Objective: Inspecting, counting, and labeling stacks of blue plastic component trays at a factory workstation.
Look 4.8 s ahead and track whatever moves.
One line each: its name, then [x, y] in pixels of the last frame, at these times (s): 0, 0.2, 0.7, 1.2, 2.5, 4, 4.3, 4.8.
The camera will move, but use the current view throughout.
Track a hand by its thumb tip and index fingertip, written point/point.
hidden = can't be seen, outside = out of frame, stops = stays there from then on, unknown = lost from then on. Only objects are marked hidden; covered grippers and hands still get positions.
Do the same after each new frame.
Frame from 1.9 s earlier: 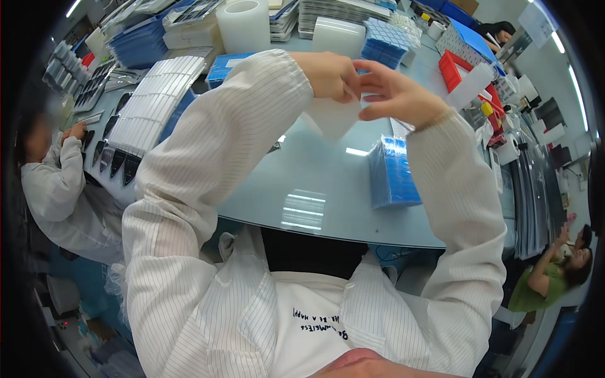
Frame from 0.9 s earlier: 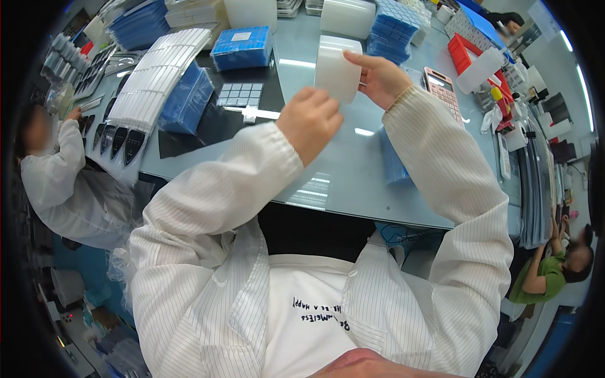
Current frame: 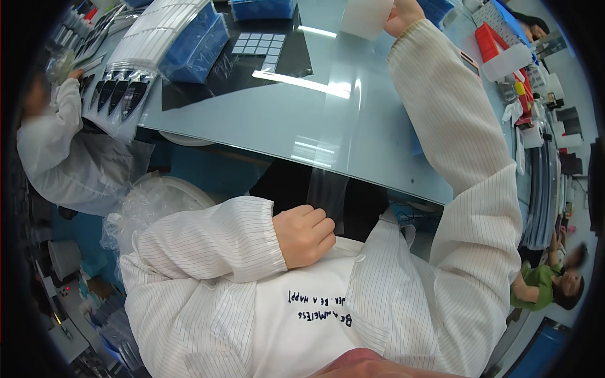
wrapped stack of blue component trays: [415, 137] [415, 137] [415, 137] [443, 121] [357, 91] [357, 91] [357, 91] [357, 105]
left hand: [318, 242]/[315, 238] [311, 249]/[317, 242] [315, 226]/[326, 215] [436, 108]/[410, 111] [310, 69]/[304, 83] [342, 126]/[356, 110] [345, 97]/[341, 88] [339, 100]/[316, 80]
right hand: outside outside outside/[416, 4] [461, 117]/[455, 131] [385, 117]/[384, 112] [395, 138]/[397, 123] [389, 102]/[390, 95] [376, 106]/[388, 75]

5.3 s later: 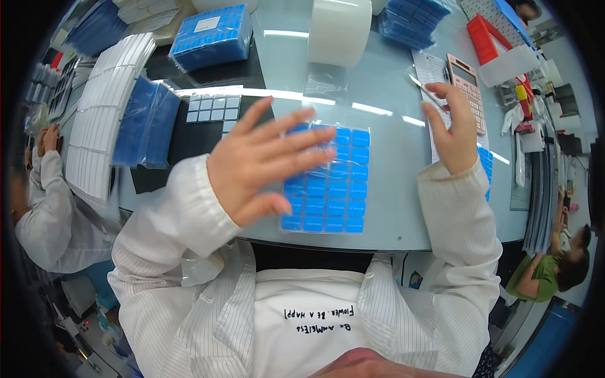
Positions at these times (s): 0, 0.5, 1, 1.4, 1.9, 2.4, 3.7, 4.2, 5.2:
roll of clear wrapping film: [339, 31] [339, 31] [339, 31] [332, 14] [339, 15] [330, 32] stops
small craft knife: [427, 92] [423, 87] [393, 27] [378, 10] outside [330, 49] [418, 95] stops
left hand: [304, 203]/[327, 160] [312, 49]/[322, 33] [308, 56]/[293, 47] [318, 59]/[301, 62] [320, 94]/[303, 91] [314, 93]/[303, 93] [315, 10]/[328, 6] [288, 207]/[305, 207] [311, 222]/[325, 200]
right hand: [425, 107]/[428, 86] [433, 95]/[431, 91] [387, 45]/[384, 42] [344, 7]/[342, 12] outside [343, 55]/[340, 52] [363, 39]/[348, 27] [350, 211]/[334, 197] [339, 217]/[336, 200]

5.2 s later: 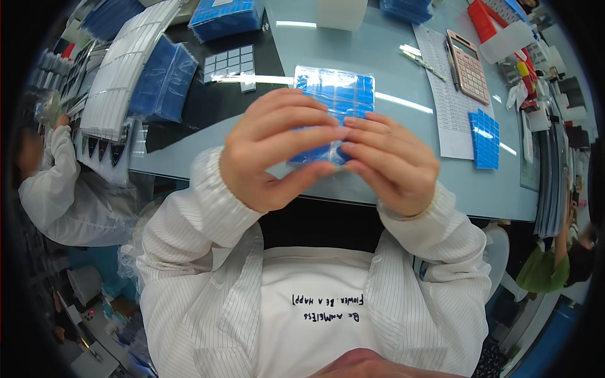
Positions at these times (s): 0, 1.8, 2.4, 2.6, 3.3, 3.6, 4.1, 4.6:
roll of clear wrapping film: [341, 13] outside stops
wrapped stack of blue component trays: [334, 113] [337, 126] [332, 124] [324, 118] [391, 134] stops
left hand: [326, 165]/[340, 136] [306, 69]/[322, 77] [312, 85]/[325, 77] [301, 86]/[318, 76] [319, 164]/[320, 128] [273, 85]/[278, 90] [274, 56]/[279, 59] [272, 58]/[278, 61]
right hand: [355, 162]/[351, 143] outside [339, 167]/[300, 95] [331, 165]/[313, 136] [420, 133]/[417, 125] [524, 120]/[531, 103] [537, 121]/[543, 113] [540, 135]/[544, 129]

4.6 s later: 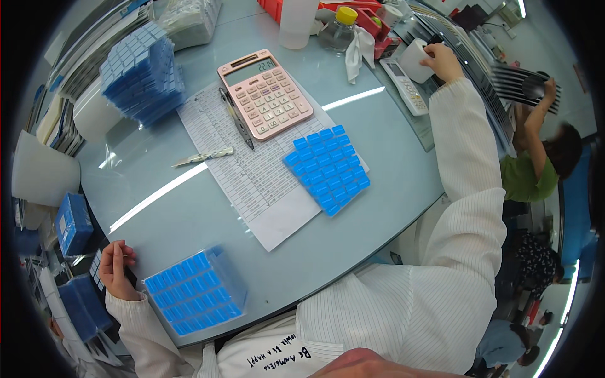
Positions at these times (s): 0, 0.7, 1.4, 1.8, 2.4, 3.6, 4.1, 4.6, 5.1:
black and clear pen: [236, 118] [236, 118] [236, 118] [236, 118] [236, 118] [236, 118] [247, 116] [242, 270] [194, 332]
left hand: [116, 247]/[122, 242] [119, 248]/[125, 243] [120, 248]/[126, 242] [115, 257]/[118, 252] [203, 340]/[199, 328] [216, 348]/[214, 310] [203, 341]/[199, 313] [198, 338]/[198, 318] [201, 328]/[201, 316]
right hand: [423, 62]/[424, 51] [410, 63]/[406, 60] [412, 67]/[412, 63] [434, 69]/[433, 63] [207, 291]/[205, 285] [246, 131]/[250, 117] [256, 126]/[273, 119] [266, 256]/[254, 220] [212, 337]/[208, 314]

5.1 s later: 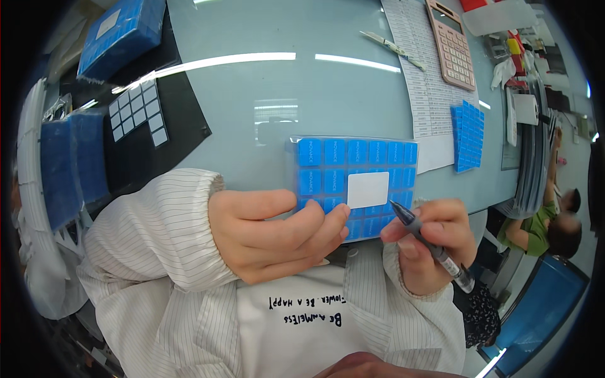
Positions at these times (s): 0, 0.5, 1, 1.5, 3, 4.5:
black and clear pen: [432, 246] [424, 254] [414, 252] [417, 252] [427, 250] [427, 254]
left hand: [320, 239]/[333, 223] [313, 232]/[326, 230] [317, 232]/[323, 228] [311, 228]/[333, 231] [321, 233]/[326, 225] [319, 234]/[330, 227]
right hand: [407, 257]/[421, 224] [375, 232]/[394, 224] [370, 233]/[387, 228] [373, 234]/[389, 229] [383, 235]/[403, 228] [379, 232]/[399, 226]

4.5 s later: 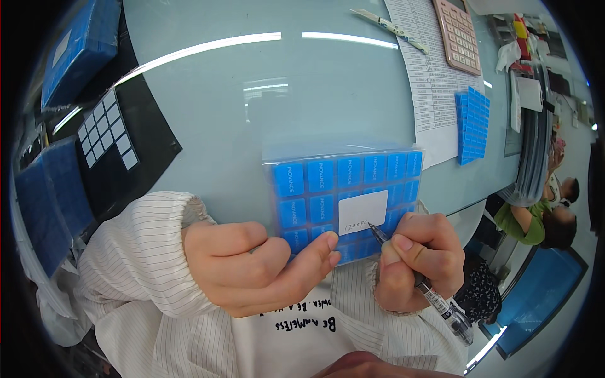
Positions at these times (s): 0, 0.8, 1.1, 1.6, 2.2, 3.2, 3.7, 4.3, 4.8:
black and clear pen: [422, 284] [422, 270] [421, 268] [421, 272] [417, 270] [425, 268] [434, 265] [431, 267] [441, 263]
left hand: [306, 253]/[317, 247] [310, 290]/[320, 245] [312, 284]/[317, 235] [312, 277]/[314, 243] stops
right hand: [372, 249]/[393, 248] [358, 238]/[387, 233] [360, 237]/[383, 227] [360, 239]/[383, 233] [361, 238]/[382, 230] [378, 231]/[395, 225] [376, 228]/[402, 227] [373, 228]/[398, 227] [391, 227]/[413, 225]

